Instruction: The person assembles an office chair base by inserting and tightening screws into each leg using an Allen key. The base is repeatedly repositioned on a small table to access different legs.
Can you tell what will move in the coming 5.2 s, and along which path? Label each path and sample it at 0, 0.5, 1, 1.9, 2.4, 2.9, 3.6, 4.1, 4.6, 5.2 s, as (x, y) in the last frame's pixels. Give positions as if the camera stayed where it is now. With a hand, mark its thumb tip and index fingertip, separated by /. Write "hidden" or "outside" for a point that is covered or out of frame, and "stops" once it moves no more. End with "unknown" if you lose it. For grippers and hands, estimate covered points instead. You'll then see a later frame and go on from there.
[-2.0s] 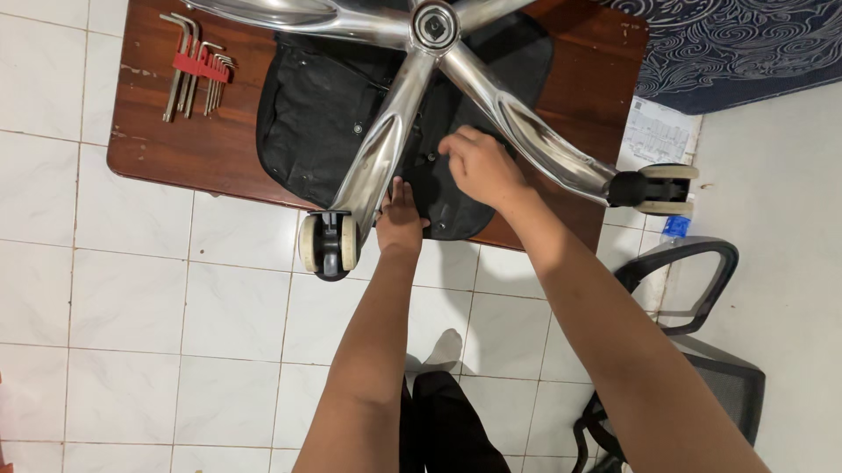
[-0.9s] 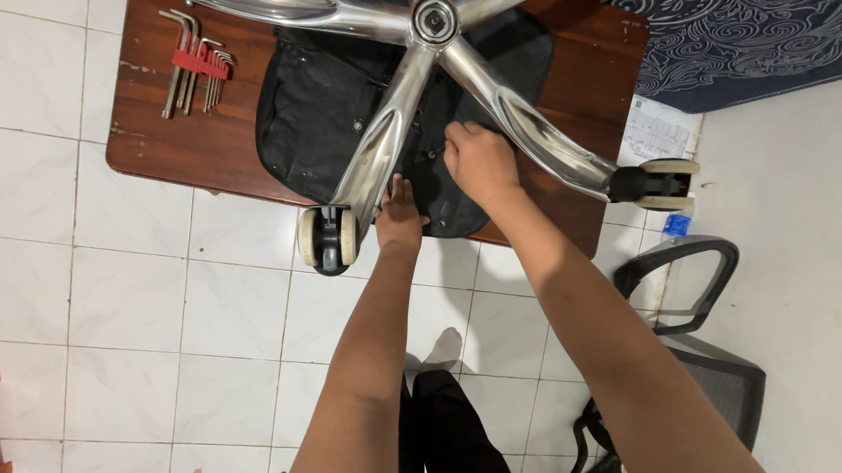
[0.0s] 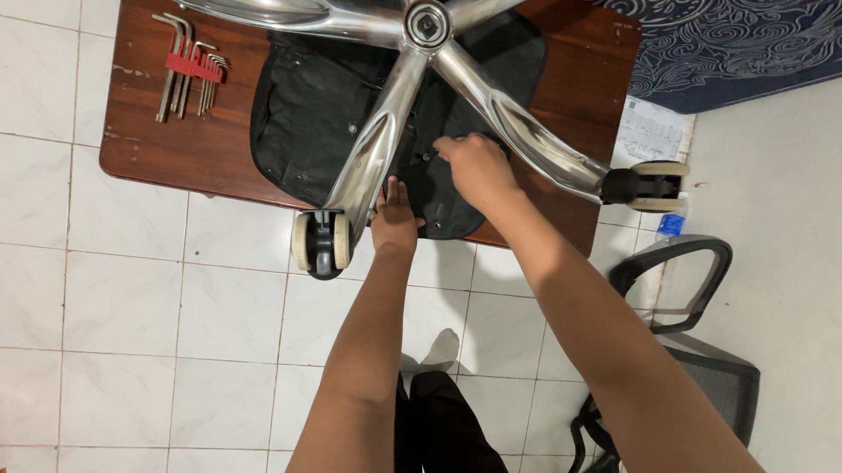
single Allen key: (435, 152) (435, 147) (433, 158) (432, 152) (430, 149) (430, 156) (464, 201) (459, 208) (453, 211) (517, 310)
silver screw: (425, 156) (423, 157) (422, 157) (424, 156) (425, 157) (425, 156) (429, 160) (425, 157) (428, 160) (477, 211)
left hand: (422, 223)/(399, 181) (420, 224)/(399, 181) (421, 224)/(398, 181) (421, 223)/(398, 181) (420, 224)/(397, 180) (422, 223)/(398, 180) (421, 225)/(400, 183) (428, 166)/(422, 144) (436, 159)/(431, 157) (481, 235)/(492, 206)
right hand: (450, 154)/(436, 147) (440, 147)/(431, 136) (448, 160)/(437, 156) (444, 158)/(439, 151) (437, 152)/(428, 141) (434, 160)/(430, 152) (499, 198)/(492, 193) (489, 212)/(485, 209) (486, 218)/(480, 215) (576, 279)/(560, 265)

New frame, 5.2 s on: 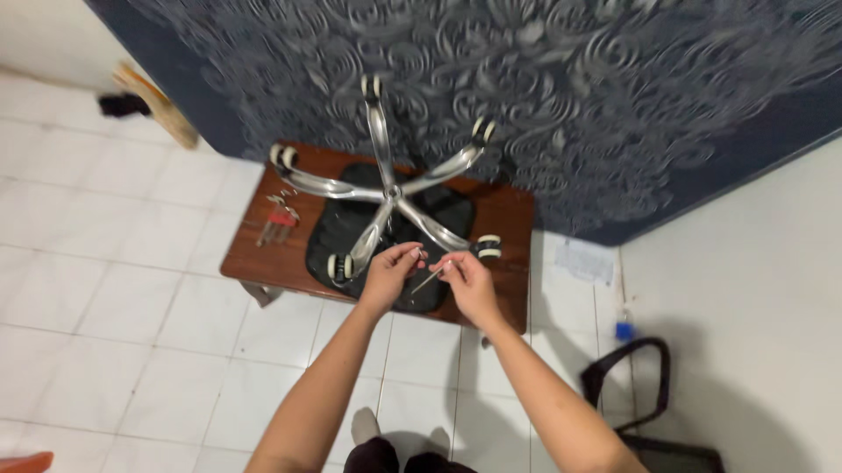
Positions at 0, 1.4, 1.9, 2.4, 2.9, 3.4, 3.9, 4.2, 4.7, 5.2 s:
single Allen key: (428, 279) hidden (177, 198) (252, 251) hidden hidden hidden hidden hidden hidden
silver screw: (420, 254) (27, 169) (181, 200) (254, 256) (241, 248) hidden hidden hidden hidden (251, 236)
left hand: (415, 252)/(422, 247) outside (98, 240)/(103, 223) (215, 266)/(218, 252) (224, 282)/(232, 262) (196, 248)/(199, 228) (143, 200)/(155, 169) (176, 222)/(185, 194) (270, 268)/(268, 243) (344, 294)/(345, 252)
right hand: (446, 264)/(442, 262) (18, 176)/(25, 164) (162, 205)/(170, 197) (244, 254)/(250, 251) (235, 249)/(236, 241) (219, 232)/(226, 228) (302, 308)/(322, 302) (357, 336)/(379, 324) (437, 297)/(450, 280) (482, 264)/(497, 232)

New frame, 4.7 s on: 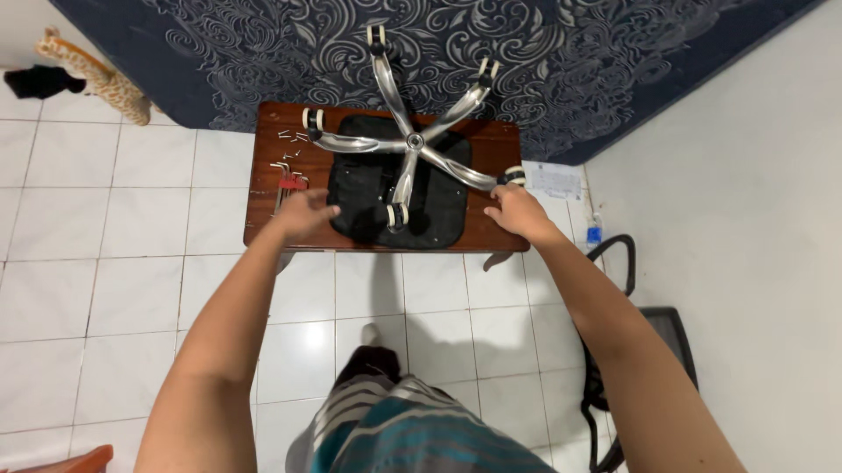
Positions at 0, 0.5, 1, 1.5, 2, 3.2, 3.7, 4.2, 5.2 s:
office chair seat with chrome wheeled base: (414, 142) (410, 131) (418, 120) (422, 130) (431, 122) (410, 125) (439, 123) (443, 104) (436, 101)
single Allen key: hidden hidden hidden hidden hidden hidden hidden (479, 171) (451, 193)
left hand: (339, 211)/(323, 191) (402, 225)/(386, 191) (444, 203)/(420, 199) (507, 182)/(484, 185) (482, 228)/(437, 211) (339, 211)/(326, 212) (403, 225)/(383, 235) (377, 189)/(343, 180) (375, 160)/(353, 144)
right hand: (487, 212)/(493, 197) (510, 181)/(518, 152) (524, 144)/(528, 126) (512, 97)/(513, 76) (523, 87)/(529, 65) (450, 222)/(455, 228) (491, 190)/(498, 190) (478, 174)/(472, 170) (489, 172)/(492, 156)

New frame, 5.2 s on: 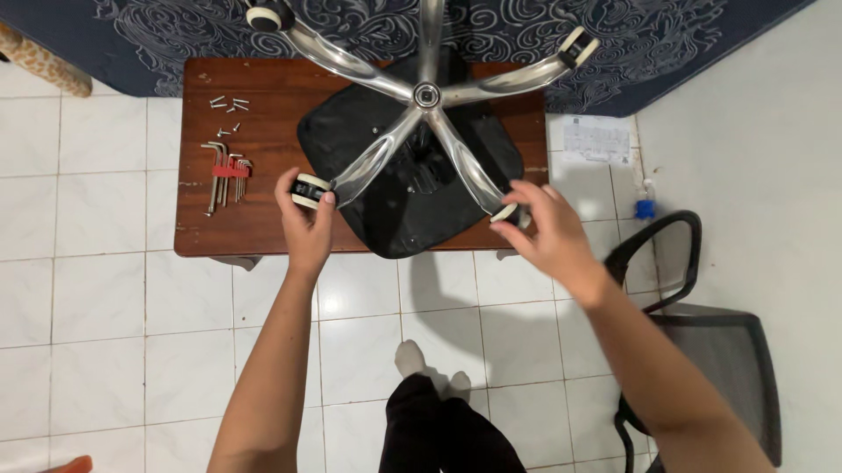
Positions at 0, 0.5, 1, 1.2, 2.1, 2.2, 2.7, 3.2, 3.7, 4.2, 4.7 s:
single Allen key: (449, 228) (429, 242) (425, 220) (416, 210) (401, 191) (404, 190) (404, 187) (419, 186) (415, 189) (429, 187) (429, 187)
left hand: (331, 196)/(299, 171) (390, 261)/(372, 232) (336, 183)/(333, 170) (336, 182)/(334, 167) (401, 265)/(394, 234) stops
right hand: (498, 228)/(505, 200) (441, 239)/(439, 236) (430, 235)/(432, 225) (426, 226)/(425, 218) (406, 194)/(409, 192) (410, 186)/(410, 186) (409, 181)/(411, 180) (415, 180)/(428, 190) (419, 182)/(427, 196) stops

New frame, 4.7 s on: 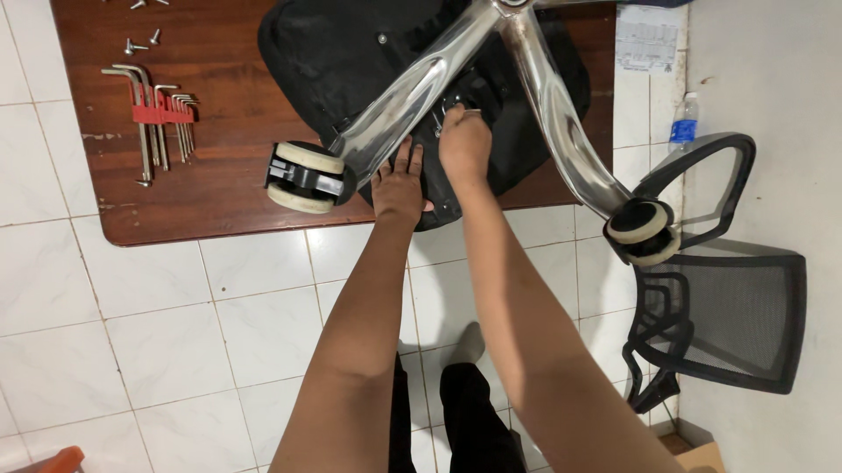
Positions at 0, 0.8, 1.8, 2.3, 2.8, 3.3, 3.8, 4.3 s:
single Allen key: (464, 110) (461, 116) (434, 117) (436, 122) (442, 120) (441, 127) (454, 130) (447, 121)
right hand: (459, 101)/(454, 120) (475, 109)/(449, 118) (441, 85)/(433, 122) (432, 118)/(432, 110) (428, 120)/(436, 124) (468, 133)/(444, 102) (462, 123)/(444, 119) (453, 117)/(452, 110)

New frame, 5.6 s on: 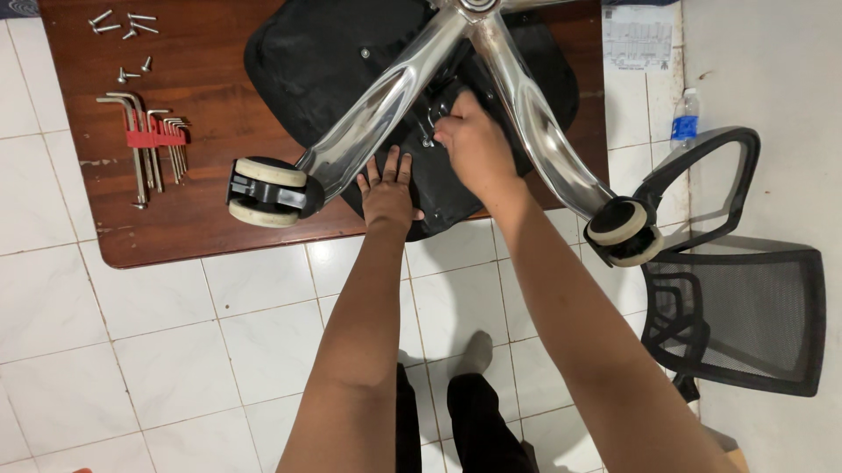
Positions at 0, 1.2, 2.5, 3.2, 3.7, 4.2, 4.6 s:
right hand: (439, 135)/(442, 130) (442, 127)/(442, 121) (439, 127)/(439, 114) (431, 126)/(424, 112) (435, 124)/(445, 120) (434, 128)/(457, 130) (439, 126)/(446, 126)

